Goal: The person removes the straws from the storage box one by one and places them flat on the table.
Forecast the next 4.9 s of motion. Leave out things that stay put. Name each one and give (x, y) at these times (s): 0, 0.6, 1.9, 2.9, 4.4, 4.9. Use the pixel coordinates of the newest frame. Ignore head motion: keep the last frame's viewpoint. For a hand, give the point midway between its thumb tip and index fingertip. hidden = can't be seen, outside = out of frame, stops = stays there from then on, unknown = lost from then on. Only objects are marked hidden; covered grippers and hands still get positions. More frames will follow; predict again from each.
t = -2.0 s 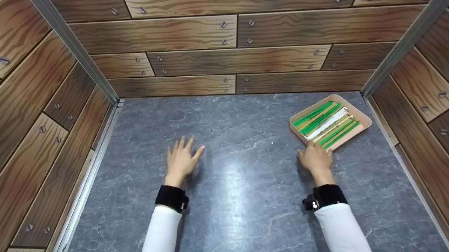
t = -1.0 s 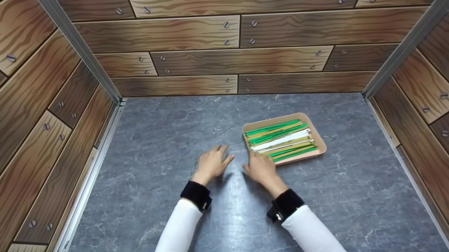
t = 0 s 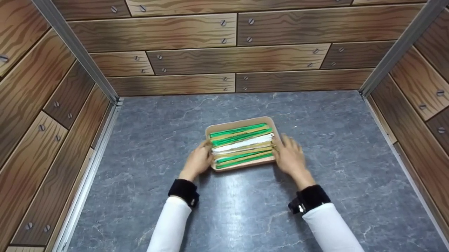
beige plastic storage tray: (243, 144) (240, 149) (242, 161) stops
white wrapped straw: hidden hidden hidden (239, 148) hidden (317, 147)
left hand: (221, 151) (215, 150) (211, 152) stops
right hand: (278, 146) (278, 148) (265, 156) (263, 157) unknown

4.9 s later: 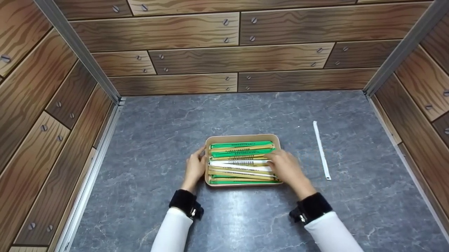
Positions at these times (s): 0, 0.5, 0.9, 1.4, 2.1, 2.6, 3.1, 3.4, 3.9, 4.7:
white wrapped straw: hidden (239, 162) (240, 160) (241, 152) (308, 138) (314, 149) stops
right hand: (271, 162) (261, 162) (262, 163) (264, 158) (316, 149) (323, 158) (312, 155) (275, 160) (262, 163) (264, 164)

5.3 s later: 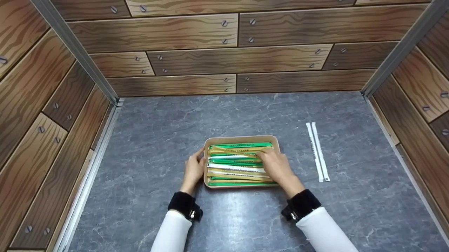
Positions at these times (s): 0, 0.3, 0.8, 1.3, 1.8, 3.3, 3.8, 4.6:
gold wrapped straw: (241, 153) (260, 135) (312, 138) (313, 151) stops
green wrapped straw: hidden hidden hidden hidden (243, 164) (261, 130) (305, 137) (308, 152)
right hand: (264, 158) (276, 150) (319, 151) (319, 160) (284, 158) (279, 150) (313, 151) (312, 158)

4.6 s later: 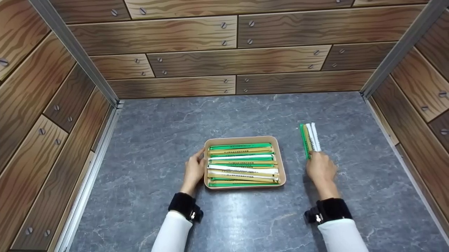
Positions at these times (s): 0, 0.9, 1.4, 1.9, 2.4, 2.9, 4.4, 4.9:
gold wrapped straw: hidden (240, 174) (239, 168) (241, 166) (253, 146) (304, 135) (322, 152) (322, 152)
right hand: (312, 158) (259, 174) (259, 173) (262, 170) (268, 157) (311, 148) (267, 167) (264, 172)

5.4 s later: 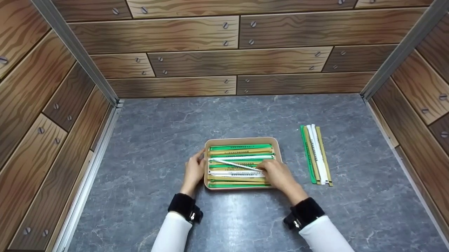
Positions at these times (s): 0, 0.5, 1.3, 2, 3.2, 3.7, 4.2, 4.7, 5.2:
white wrapped straw: (241, 166) (249, 148) (314, 138) (318, 152) stops
green wrapped straw: hidden hidden hidden hidden (240, 165) (239, 166) (238, 176) (241, 169) (274, 132)
right hand: (264, 172) (270, 161) (322, 155) (327, 162) (261, 168) (261, 170) (264, 173) (264, 169) (286, 152)

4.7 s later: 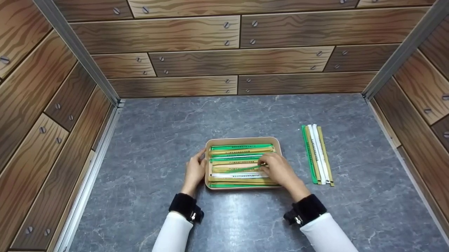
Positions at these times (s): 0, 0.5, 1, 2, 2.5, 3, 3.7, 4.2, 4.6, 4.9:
green wrapped straw: (242, 169) (276, 133) (303, 145) (304, 151) stops
gold wrapped straw: hidden hidden hidden hidden (242, 169) (242, 168) (242, 167) (255, 149) (285, 135) (300, 140)
right hand: (265, 168) (287, 152) (312, 158) (300, 157) (268, 172) (266, 171) (266, 169) (279, 161) (300, 156) (311, 157)

